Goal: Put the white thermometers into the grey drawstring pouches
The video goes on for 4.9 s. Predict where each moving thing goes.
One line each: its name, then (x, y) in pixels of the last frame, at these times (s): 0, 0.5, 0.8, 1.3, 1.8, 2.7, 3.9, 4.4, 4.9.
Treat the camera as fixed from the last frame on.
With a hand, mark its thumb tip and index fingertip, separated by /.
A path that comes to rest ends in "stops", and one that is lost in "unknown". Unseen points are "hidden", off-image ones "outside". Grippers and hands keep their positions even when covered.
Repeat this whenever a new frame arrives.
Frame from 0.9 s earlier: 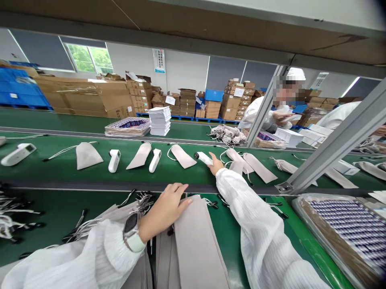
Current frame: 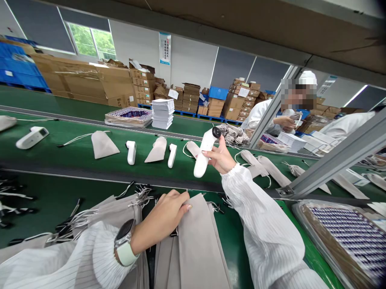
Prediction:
white thermometer: (172, 155) (172, 155) (172, 155) (172, 155) (172, 155) (229, 155) hidden hidden hidden
white thermometer: (131, 152) (131, 152) (131, 152) (131, 152) (131, 152) (131, 152) (131, 152) (131, 152) (216, 158)
grey drawstring pouch: (199, 242) (175, 238) (185, 217) (237, 162) (297, 173) stops
grey drawstring pouch: hidden hidden (204, 257) (190, 215) (209, 222) (214, 245) (197, 220) (256, 165) (285, 170)
grey drawstring pouch: hidden hidden hidden hidden hidden hidden (239, 229) (220, 224) (192, 240)
left hand: (190, 204)/(186, 212) (180, 179)/(178, 181) (174, 186)/(163, 205) (181, 183)/(178, 183) (208, 210)/(202, 206) (200, 210)/(198, 215) (186, 165)/(187, 181) (217, 261)/(221, 244) (195, 205)/(197, 202)
right hand: (204, 152)/(215, 131) (182, 165)/(181, 184) (207, 145)/(204, 152) (236, 141)/(244, 136) (218, 155)/(221, 149) (220, 149)/(220, 148) (206, 177)/(193, 170) (248, 151)/(250, 146) (216, 164)/(218, 154)

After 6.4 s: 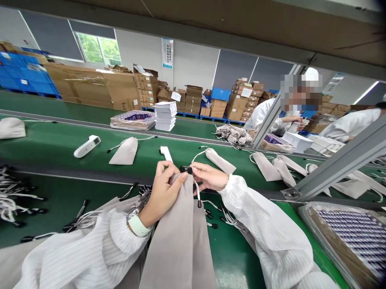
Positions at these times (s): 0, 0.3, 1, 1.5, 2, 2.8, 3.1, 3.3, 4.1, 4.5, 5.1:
white thermometer: (166, 154) (166, 154) (166, 154) (166, 154) (199, 159) (196, 161) (195, 162) (196, 163) hidden hidden hidden
white thermometer: (87, 146) (87, 146) (87, 146) (87, 146) (87, 146) (87, 146) (87, 146) (87, 146) (87, 146) (87, 146) (169, 158)
grey drawstring pouch: (173, 237) hidden hidden (224, 171) (269, 177) stops
grey drawstring pouch: hidden hidden (206, 256) (204, 243) (201, 249) (211, 231) (212, 230) (210, 229) (190, 214) (234, 156) (270, 181)
grey drawstring pouch: hidden hidden hidden hidden hidden (192, 259) (192, 259) (192, 259) (192, 259) (198, 253) (186, 248)
left hand: (184, 173)/(181, 181) (185, 172)/(178, 182) (196, 151)/(198, 162) (186, 210)/(184, 206) (188, 218)/(185, 209) (195, 201)/(189, 205) (196, 203)/(189, 209) (196, 198)/(191, 207) (176, 169)/(181, 179) (176, 228)/(185, 214) (179, 209)/(178, 215)
right hand: (192, 169)/(190, 175) (190, 165)/(186, 176) (196, 175)/(187, 172) (223, 158)/(231, 148) (204, 165)/(203, 155) (201, 151)/(210, 139) (202, 152)/(210, 135) (201, 155)/(205, 138) (189, 194)/(177, 178) (227, 159)/(236, 152) (179, 161)/(183, 153)

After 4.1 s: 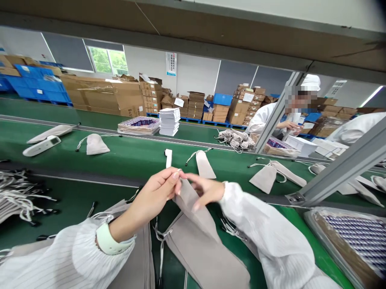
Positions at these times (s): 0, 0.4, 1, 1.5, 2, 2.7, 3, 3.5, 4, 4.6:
white thermometer: (168, 157) (168, 157) (173, 161) (167, 167) (189, 168) hidden hidden hidden hidden hidden
grey drawstring pouch: (196, 209) (236, 159) (270, 182) stops
grey drawstring pouch: (208, 257) (202, 254) (190, 249) (195, 251) (199, 243) (184, 225) (183, 225) (206, 179) stops
grey drawstring pouch: hidden hidden hidden hidden hidden (162, 228) (162, 228) (190, 223) (194, 222) (194, 221)
left hand: (182, 172)/(186, 182) (180, 230)/(189, 216) (183, 211)/(182, 217) (188, 210)/(179, 218) (184, 204)/(183, 212) (174, 190)/(169, 196) (166, 177)/(173, 186) (172, 187)/(174, 186) (173, 186)/(177, 180) (177, 193)/(178, 184)
right hand: (193, 196)/(182, 180) (230, 162)/(239, 156) (182, 165)/(187, 157) (190, 164)/(191, 146) (190, 159)/(194, 145) (192, 156)/(191, 167) (185, 176)/(180, 179) (197, 168)/(190, 164) unknown

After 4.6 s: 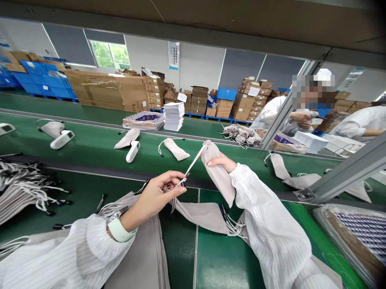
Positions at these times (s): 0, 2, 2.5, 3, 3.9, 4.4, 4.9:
white thermometer: (133, 151) (133, 151) (133, 151) (181, 154) (184, 161) stops
grey drawstring pouch: (219, 173) (246, 170) stops
grey drawstring pouch: (202, 215) hidden (195, 244) (197, 234) (197, 239) stops
right hand: (209, 165)/(201, 157) (199, 170)/(197, 163) (183, 172)/(179, 161) (190, 162)/(190, 155) (192, 163)/(195, 156) (204, 151)/(211, 141) (203, 150)/(213, 143)

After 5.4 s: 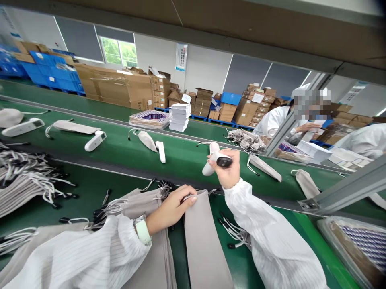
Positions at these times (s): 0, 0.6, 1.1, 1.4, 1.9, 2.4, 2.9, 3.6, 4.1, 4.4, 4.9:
white thermometer: (213, 164) (226, 172) (231, 174) hidden hidden hidden hidden hidden hidden hidden hidden
white thermometer: (161, 151) (161, 151) (161, 151) (161, 151) (161, 151) (161, 151) (212, 157) (210, 162) (208, 169) (191, 181) hidden
grey drawstring pouch: (204, 242) (218, 247) (215, 247) (203, 238) (206, 223) (241, 169) (296, 181) stops
grey drawstring pouch: hidden hidden hidden (210, 263) (210, 263) (210, 238) (200, 241) (210, 244) (220, 235) (187, 231) (213, 217)
left hand: (196, 195)/(196, 202) (198, 199)/(197, 205) (197, 196)/(193, 201) (189, 183)/(186, 186) (192, 181)/(195, 193) (191, 227)/(211, 226) (189, 206)/(194, 202) (196, 208)/(190, 214) (198, 203)/(193, 208) (187, 186)/(184, 189) (186, 178)/(183, 196)
right hand: (206, 166)/(215, 159) (216, 153)/(224, 150) (212, 156)/(218, 155) (195, 173)/(193, 189) (192, 214)/(181, 199) (237, 166)/(245, 160) (211, 161)/(213, 155) unknown

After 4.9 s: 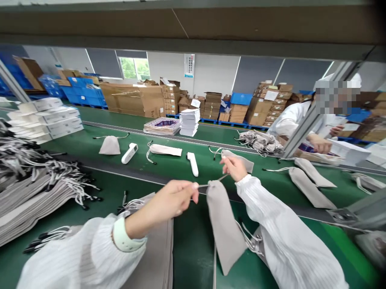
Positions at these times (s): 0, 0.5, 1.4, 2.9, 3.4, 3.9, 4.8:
white thermometer: (193, 163) (193, 163) (207, 160) hidden hidden hidden hidden
white thermometer: (129, 153) (129, 153) (129, 153) (129, 153) (129, 153) (129, 153) (211, 152)
grey drawstring pouch: (224, 225) (234, 170) (321, 190) stops
grey drawstring pouch: hidden hidden (201, 247) (180, 242) (194, 229) (235, 170) (278, 182)
stack of grey drawstring pouches: (156, 253) (179, 253) (208, 252) (233, 250) (233, 250) (233, 250) (210, 254)
right hand: (221, 160)/(218, 166) (228, 166)/(233, 159) (208, 164)/(213, 149) (198, 175)/(198, 201) (211, 169)/(201, 174) (238, 150)/(244, 148) (216, 162)/(219, 151)

